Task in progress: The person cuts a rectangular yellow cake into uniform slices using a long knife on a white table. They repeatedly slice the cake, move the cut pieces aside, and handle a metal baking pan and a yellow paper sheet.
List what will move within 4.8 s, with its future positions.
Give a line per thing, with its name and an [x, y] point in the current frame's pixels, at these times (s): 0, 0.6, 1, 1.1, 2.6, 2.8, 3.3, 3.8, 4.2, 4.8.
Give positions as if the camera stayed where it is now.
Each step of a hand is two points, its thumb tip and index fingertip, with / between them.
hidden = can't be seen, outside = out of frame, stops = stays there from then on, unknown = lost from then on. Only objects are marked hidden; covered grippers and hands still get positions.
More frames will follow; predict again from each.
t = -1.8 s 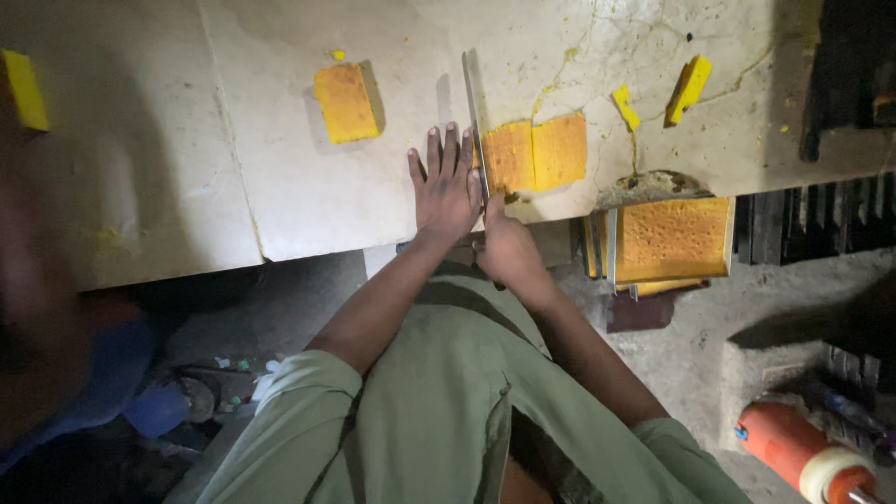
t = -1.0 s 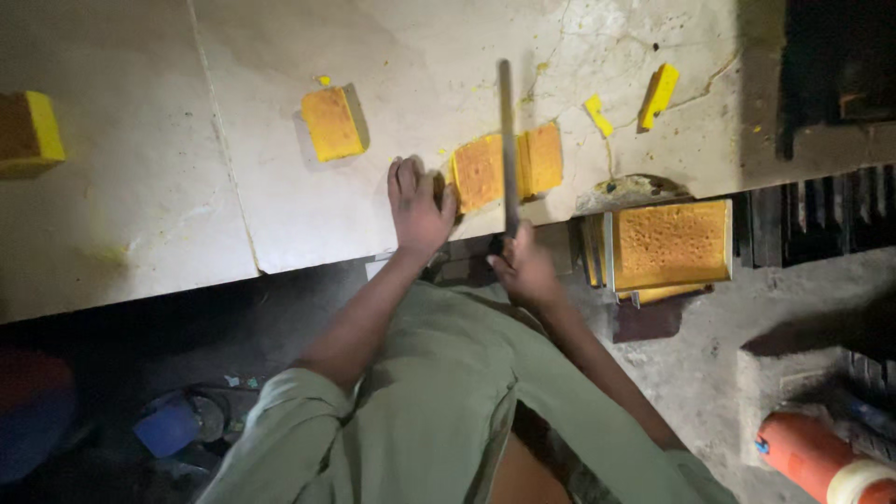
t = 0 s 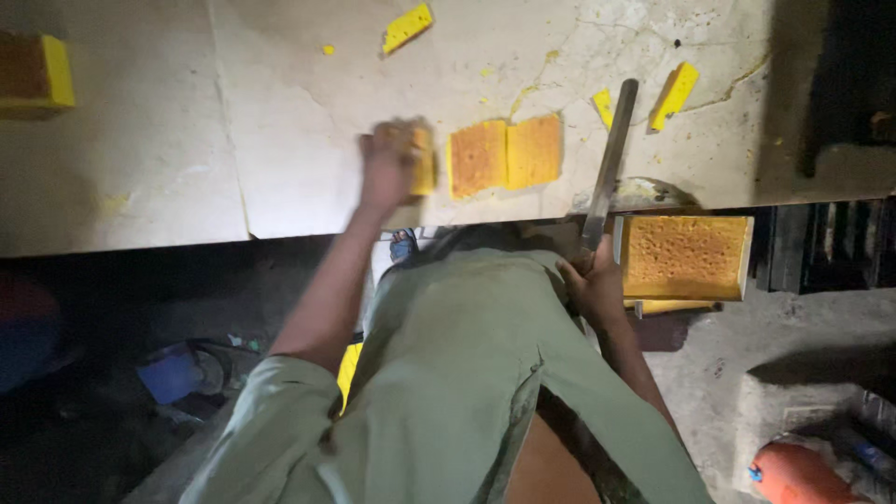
long knife with wooden handle: [609, 175] [462, 147] [453, 141] [454, 141] [458, 204] [459, 215] [447, 150] [452, 139] [460, 227] [433, 126]
yellow cake block: [410, 160] [438, 168] stops
left hand: [410, 155]/[412, 117] [449, 171]/[438, 125] [451, 169]/[439, 123] [444, 164]/[434, 120] [448, 162]/[435, 118] [449, 165]/[435, 122] [441, 164]/[427, 116] [438, 164]/[425, 116] [437, 170]/[425, 124] [429, 165]/[420, 118]
right hand: [557, 263]/[583, 243] [455, 233]/[471, 220] [455, 223]/[467, 207] [455, 223]/[468, 207] [464, 268]/[475, 250] [465, 287]/[473, 246] [450, 236]/[462, 212] [451, 229]/[465, 203] [459, 294]/[469, 267] [435, 213]/[453, 181]

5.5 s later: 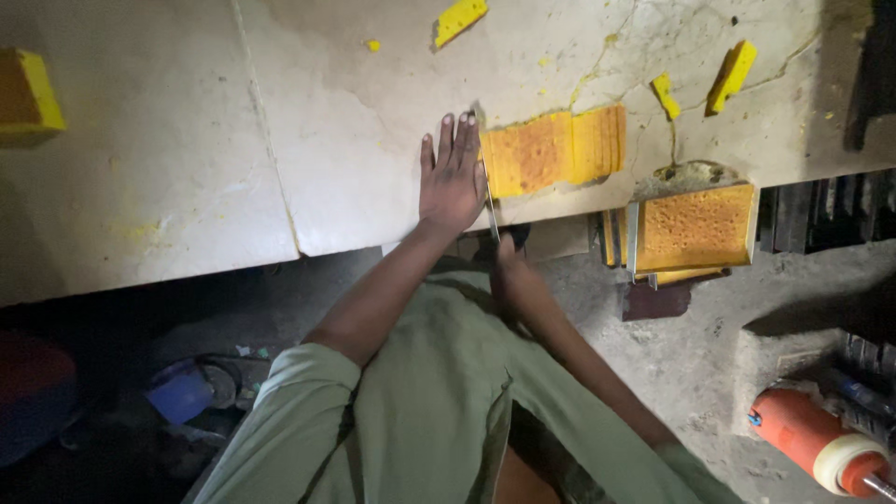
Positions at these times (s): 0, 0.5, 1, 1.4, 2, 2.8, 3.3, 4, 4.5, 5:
long knife with wooden handle: [491, 210] [476, 139] [491, 225] [471, 154] [662, 139] [226, 86] outside [668, 33] outside [576, 196]
yellow cake block: [496, 162] [494, 161] [494, 163] [500, 161] [500, 161] [93, 186] outside stops
sliced yellow cake block: [546, 150] [546, 150] [546, 150] [546, 150] [546, 150] [154, 170] [21, 171] stops
sliced yellow cake block: [598, 143] [598, 143] [598, 143] [598, 143] [598, 143] [221, 153] [139, 163] stops
yellow cake end slice: hidden hidden hidden [459, 168] [389, 30] [443, 11] hidden hidden hidden hidden
small yellow cake scrap: [665, 97] [665, 97] [665, 97] [665, 97] [665, 97] [665, 97] [665, 97] [662, 25] hidden hidden
thick yellow cake strip: [732, 76] [732, 76] [732, 76] [732, 76] [732, 76] [732, 76] [732, 76] outside hidden hidden
left hand: [480, 167]/[470, 120] [468, 166]/[457, 124] [469, 170]/[464, 123] [457, 165]/[440, 120] [459, 68]/[427, 8] [171, 208]/[105, 185] [335, 102]/[317, 50] [474, 124]/[440, 96] [460, 120]/[428, 97] [444, 71]/[433, 48]
right hand: [485, 283]/[505, 253] [480, 228]/[495, 200] [495, 299]/[503, 266] [478, 242]/[497, 212] [632, 224]/[644, 212] [299, 147]/[287, 121] [580, 14]/[581, 10] [738, 34]/[724, 13] outside [632, 194]/[616, 178]

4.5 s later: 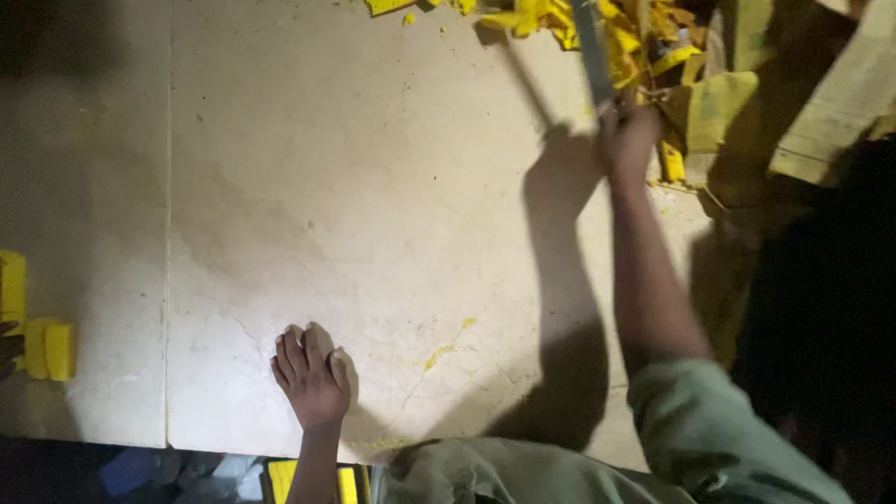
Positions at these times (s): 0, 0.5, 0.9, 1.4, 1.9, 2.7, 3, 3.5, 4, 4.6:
long knife with wooden handle: [591, 49] [415, 469] [432, 228] [132, 242] [400, 56] [701, 399] [689, 365] stops
rectangular metal baking pan: [636, 460] [636, 460] [636, 460] [636, 460] [636, 460] [636, 460] [694, 490] [590, 428] [615, 458] outside
large rectangular yellow cake: [637, 460] [637, 460] [637, 460] [637, 460] [637, 460] [637, 460] [695, 491] [593, 426] [617, 458] hidden
left hand: [337, 352]/[312, 328] [281, 350]/[281, 325] [264, 433]/[253, 408] [215, 359]/[188, 341] [238, 356]/[209, 338] [467, 439]/[474, 404] [608, 480]/[623, 417] [600, 485]/[627, 430] [597, 487]/[622, 428] outside
right hand: [599, 105]/[600, 104] [474, 473]/[464, 451] [470, 283]/[463, 279] [188, 256]/[185, 245] [426, 87]/[429, 90] [717, 428]/[748, 429] outside [601, 449]/[600, 448] [604, 479]/[608, 470] outside

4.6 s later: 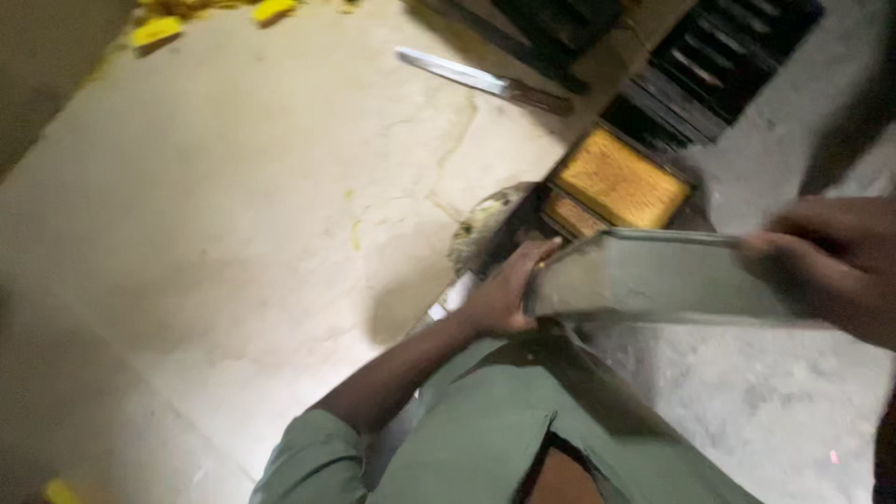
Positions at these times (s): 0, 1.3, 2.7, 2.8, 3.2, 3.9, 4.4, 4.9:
long knife with black handle: [504, 42] [485, 30] [339, 106] [342, 115] [370, 123] [468, 186] [390, 188] [472, 187]
rectangular metal baking pan: [672, 277] [382, 240] [398, 205] [404, 199] [438, 232] [433, 255] [401, 216] [396, 222]
large rectangular yellow cake: hidden [391, 240] [423, 198] [430, 190] [478, 229] [489, 264] [434, 214] [418, 221]
left hand: [553, 318]/[551, 238] [395, 297]/[386, 286] [256, 273]/[236, 275] [262, 272]/[240, 274] [274, 289]/[239, 278] [260, 287]/[254, 268] [288, 309]/[263, 307] [277, 309]/[258, 312]
right hand: [730, 246]/[753, 260] [504, 77]/[508, 57] [325, 137]/[316, 147] [319, 136]/[311, 147] [409, 126]/[382, 117] [498, 186]/[471, 176] [373, 267]/[332, 273] [415, 297]/[410, 288]

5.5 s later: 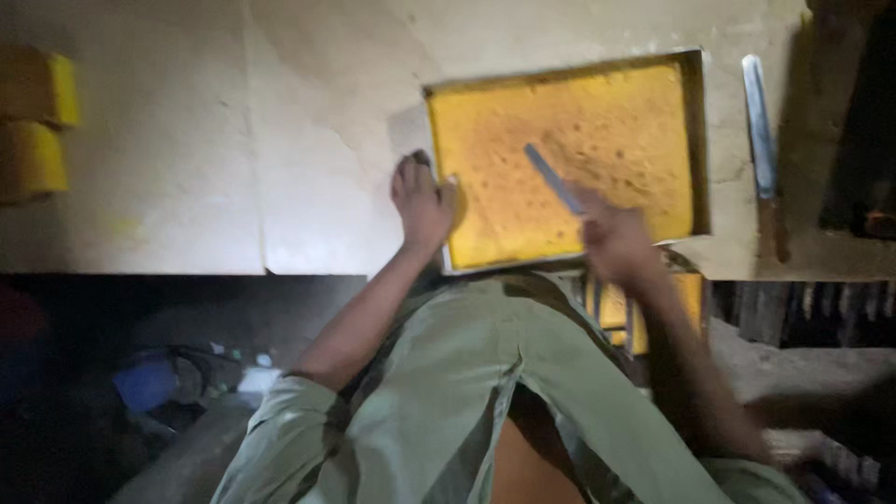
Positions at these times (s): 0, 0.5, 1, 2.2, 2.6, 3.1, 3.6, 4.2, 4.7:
long knife with black handle: [567, 193] [491, 274] [581, 355] [796, 30] [807, 80] stops
rectangular metal baking pan: [567, 161] [573, 159] [572, 166] [526, 175] [554, 122] [508, 132] [515, 130] [510, 100] [570, 133]
large rectangular yellow cake: [563, 164] [561, 156] [561, 165] [530, 172] [563, 128] hidden hidden [491, 130] [491, 130]
left hand: [441, 168]/[422, 142] [452, 90]/[431, 97] [449, 91]/[434, 94] [417, 121]/[406, 116] [392, 88]/[383, 90] [343, 175]/[345, 149] [364, 114]/[376, 108] [386, 86]/[384, 60] [438, 104]/[437, 33]
right hand: [589, 218]/[575, 178] [443, 171]/[432, 131] [523, 259]/[510, 231] [751, 60]/[766, 40] [729, 97]/[739, 85] [648, 212]/[649, 197] [657, 136]/[653, 122] [656, 118]/[677, 99] [715, 243]/[727, 211]

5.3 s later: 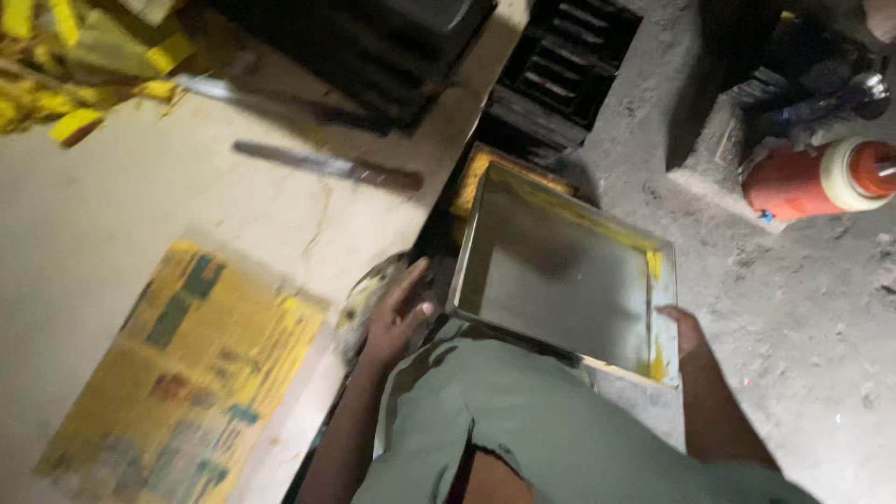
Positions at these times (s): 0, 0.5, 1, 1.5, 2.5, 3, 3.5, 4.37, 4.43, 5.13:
rectangular metal baking pan: [564, 277] [595, 153] [567, 59] stops
yellow printed paper sheet: [182, 385] [182, 385] [182, 385] [182, 385] [201, 376] [193, 385] [155, 393] [191, 413] stops
left hand: [427, 307]/[423, 266] [455, 341]/[442, 316] [466, 322]/[445, 290] outside [83, 444]/[77, 444] [177, 307]/[167, 293] [193, 285]/[187, 271] unknown
right hand: [649, 290]/[636, 295] [641, 154]/[634, 157] [501, 156]/[496, 164] [439, 301]/[436, 292] [256, 261]/[272, 252] [233, 229]/[229, 221] [248, 239]/[243, 234] [194, 251]/[200, 251] [192, 250]/[196, 252] [187, 260]/[184, 258]

